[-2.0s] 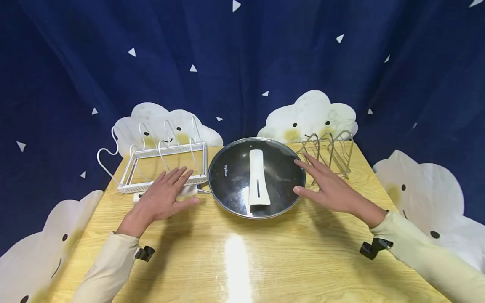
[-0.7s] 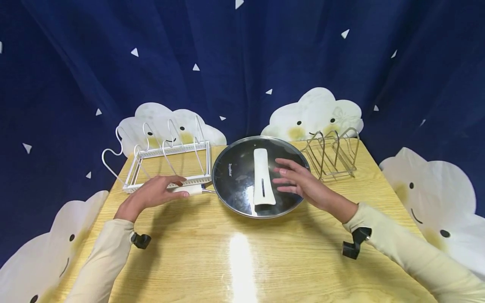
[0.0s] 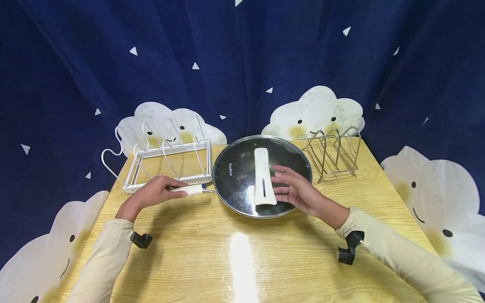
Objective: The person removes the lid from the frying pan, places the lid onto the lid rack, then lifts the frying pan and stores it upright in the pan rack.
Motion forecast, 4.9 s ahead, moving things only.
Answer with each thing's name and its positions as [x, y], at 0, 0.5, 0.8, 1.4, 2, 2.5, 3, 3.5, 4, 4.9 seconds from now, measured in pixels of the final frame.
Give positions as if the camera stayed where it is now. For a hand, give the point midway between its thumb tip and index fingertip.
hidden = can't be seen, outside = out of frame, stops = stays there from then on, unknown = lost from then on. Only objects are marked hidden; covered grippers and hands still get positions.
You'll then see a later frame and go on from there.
glass lid with white handle: [262, 176] [262, 176] [262, 176] [262, 175] [262, 175] [262, 174] [262, 174] [264, 170] [272, 160] [300, 141]
left hand: [189, 192] [189, 191] [189, 192] [189, 192] [189, 191] [190, 192] [190, 191] [189, 191] [189, 189] [216, 165]
right hand: [277, 171] [268, 176] [262, 180] [256, 185] [257, 185] [257, 184] [257, 183] [260, 179] [267, 172] [295, 160]

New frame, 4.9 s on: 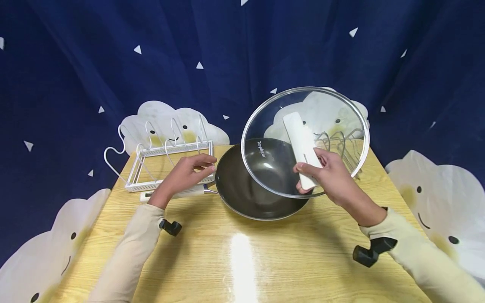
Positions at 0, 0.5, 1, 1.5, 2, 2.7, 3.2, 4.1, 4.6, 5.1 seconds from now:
glass lid with white handle: [305, 143] [331, 131] [354, 125] [378, 119] [396, 113] [412, 111] [412, 112] [387, 114] [377, 117] [368, 120]
left hand: [218, 166] [242, 150] [268, 144] [286, 135] [300, 135] [320, 134] [328, 135] stops
right hand: [299, 162] [322, 154] [342, 152] [359, 150] [372, 150] [384, 148] [383, 147] [367, 148] [361, 148] [355, 149]

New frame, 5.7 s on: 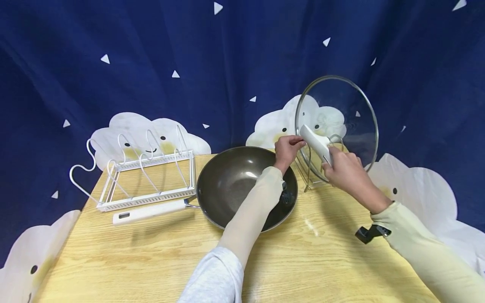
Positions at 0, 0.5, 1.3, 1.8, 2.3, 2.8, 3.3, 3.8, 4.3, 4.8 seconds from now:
glass lid with white handle: [336, 130] [333, 131] [328, 131] stops
left hand: [307, 139] [307, 140] [304, 142] [302, 142] [301, 142] [293, 143] [275, 148] [241, 161] [204, 175] [185, 191]
right hand: [329, 158] [326, 160] [323, 158] [321, 160] [317, 159] [319, 153] [317, 148] [299, 157] [293, 172] [295, 181]

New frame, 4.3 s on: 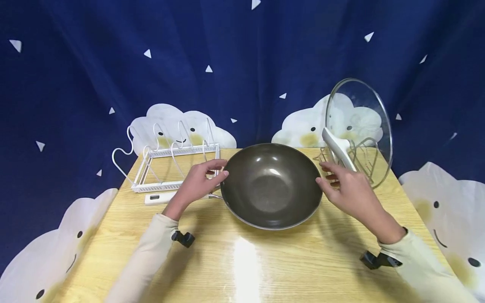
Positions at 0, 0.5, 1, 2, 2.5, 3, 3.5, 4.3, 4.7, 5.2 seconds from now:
dark frying pan with white handle: [271, 186] [271, 186] [271, 186] [271, 185] [269, 181] [266, 176] [264, 173] [262, 171] stops
left hand: [230, 168] [211, 182] [199, 188] [196, 194] [198, 197] [199, 199] [201, 202] [205, 210] [207, 214] [213, 218]
right hand: [321, 173] [321, 183] [320, 188] [320, 187] [317, 178] [314, 168] [311, 162] [306, 154] [303, 151] [299, 148]

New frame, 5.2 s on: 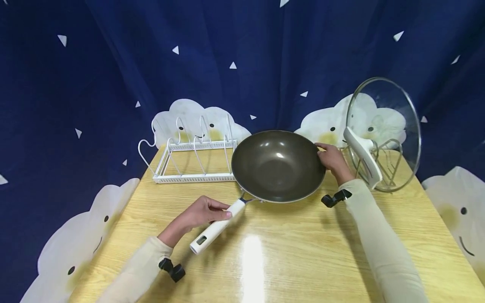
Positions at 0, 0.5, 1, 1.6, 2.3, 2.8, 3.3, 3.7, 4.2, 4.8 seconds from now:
left hand: [233, 212] [242, 217] [255, 222] [268, 227] [273, 225] [266, 216] [274, 236] [279, 243] [282, 245] [282, 246]
right hand: [318, 147] [314, 143] [306, 139] [298, 135] [301, 130] [298, 130] [295, 157] [296, 183] [296, 202] [279, 211]

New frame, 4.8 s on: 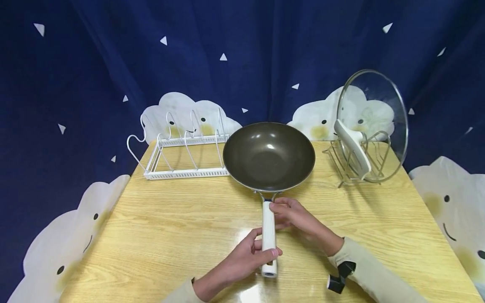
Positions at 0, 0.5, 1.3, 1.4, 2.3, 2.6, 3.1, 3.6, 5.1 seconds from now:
dark frying pan with white handle: [269, 157] [269, 157] [269, 157] [269, 157] [269, 157] [269, 157] [271, 159] [272, 156] [266, 130]
left hand: [275, 239] [275, 239] [278, 244] [278, 244] [277, 246] [276, 248] [277, 253] [278, 254] [272, 247]
right hand: [271, 205] [259, 202] [262, 201] [262, 202] [261, 205] [261, 206] [262, 208] [263, 206] [255, 191]

